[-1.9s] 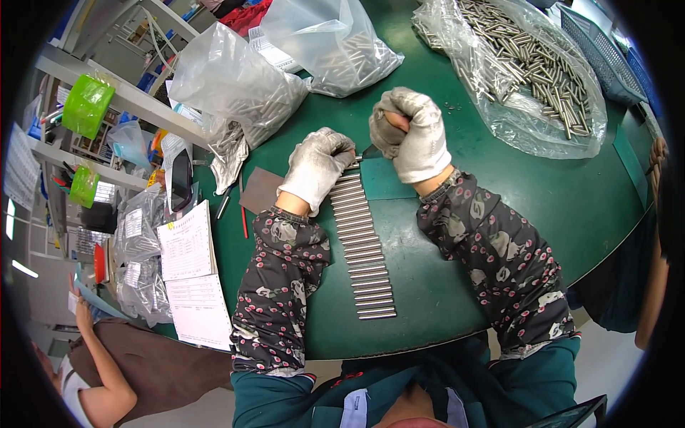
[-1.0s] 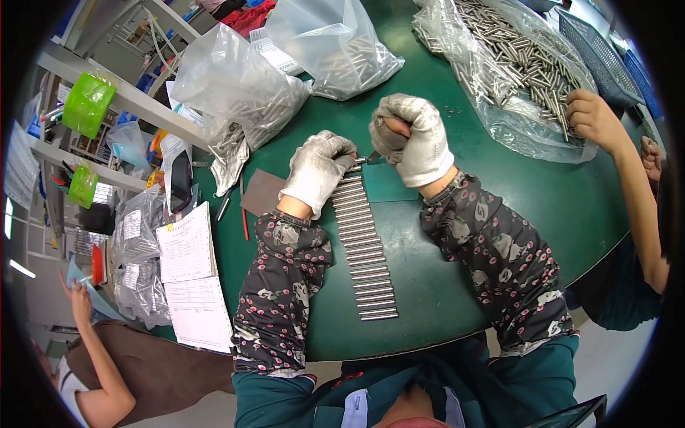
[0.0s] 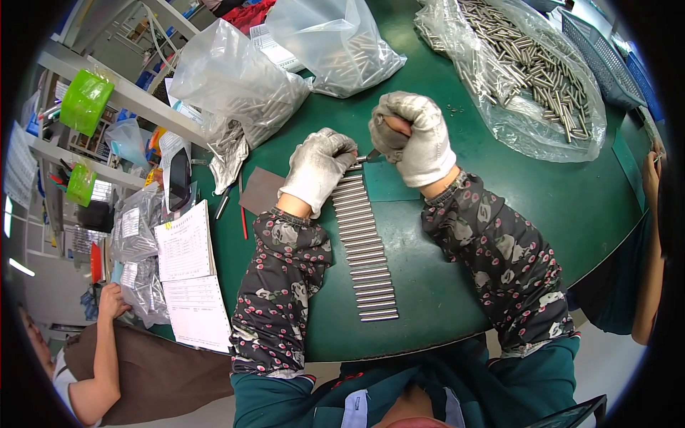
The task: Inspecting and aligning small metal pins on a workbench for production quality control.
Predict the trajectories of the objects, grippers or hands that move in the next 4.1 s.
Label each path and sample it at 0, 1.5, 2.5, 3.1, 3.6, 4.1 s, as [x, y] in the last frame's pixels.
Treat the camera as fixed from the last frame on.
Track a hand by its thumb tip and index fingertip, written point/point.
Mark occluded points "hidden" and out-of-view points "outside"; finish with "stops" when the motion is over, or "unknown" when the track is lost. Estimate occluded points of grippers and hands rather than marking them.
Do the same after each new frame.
left hand: [349, 158]/[348, 150] [348, 169]/[349, 157] [342, 172]/[345, 161] [348, 166]/[347, 157] stops
right hand: [393, 96]/[401, 131] [394, 93]/[402, 128] [387, 95]/[396, 131] [388, 97]/[387, 127] [386, 97]/[396, 131] [380, 93]/[388, 131]

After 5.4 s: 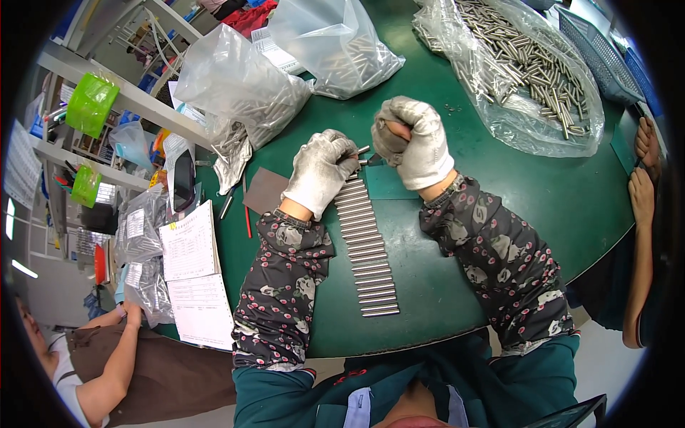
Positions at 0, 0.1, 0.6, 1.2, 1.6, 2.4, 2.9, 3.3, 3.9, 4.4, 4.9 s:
small metal scraper blade: [375, 159] [374, 159] [376, 158] [376, 158] [380, 158] [375, 158] [372, 157] [398, 168] [428, 181] hidden hidden
green square pad: [391, 180] [391, 180] [391, 180] [391, 180] [391, 180] [391, 180] [471, 169] [467, 181] [413, 171] [382, 176] [382, 176]
right hand: [396, 99]/[406, 135] [398, 99]/[406, 135] [394, 99]/[403, 134] [406, 100]/[410, 135] [403, 98]/[408, 135] [398, 98]/[405, 135] [387, 91]/[396, 128] [470, 89]/[470, 131] [425, 187]/[427, 169] [404, 131]/[406, 147] [465, 109]/[448, 146]

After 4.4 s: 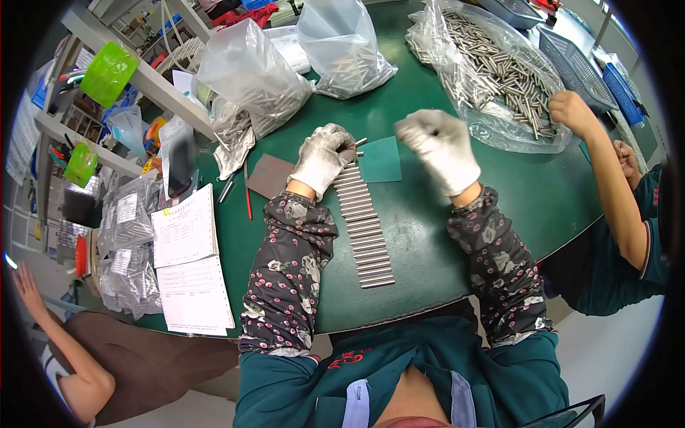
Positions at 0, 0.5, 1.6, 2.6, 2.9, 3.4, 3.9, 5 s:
right hand: [404, 122]/[403, 137] [452, 109]/[437, 139] [412, 74]/[411, 109] [392, 106]/[399, 133] [392, 106]/[399, 133] [393, 104]/[402, 133] [387, 103]/[396, 132] unknown

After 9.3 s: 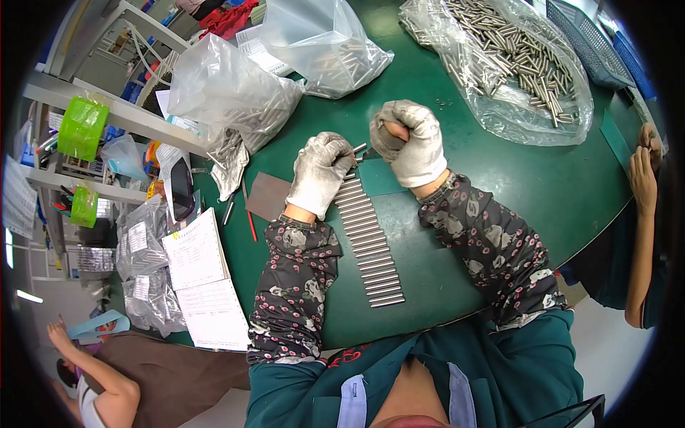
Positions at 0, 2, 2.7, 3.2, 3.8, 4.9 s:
small metal pin: [358, 162] [356, 159] [354, 159] [352, 159] [346, 158] [349, 143]
left hand: [347, 162]/[346, 153] [345, 161]/[346, 153] [346, 159]/[346, 151] [343, 160]/[343, 152] [340, 165]/[337, 142] [349, 171]/[348, 162]
right hand: [397, 105]/[404, 139] [397, 101]/[404, 133] [364, 110]/[371, 141] [398, 105]/[402, 139] [398, 108]/[403, 143] [403, 105]/[408, 138]

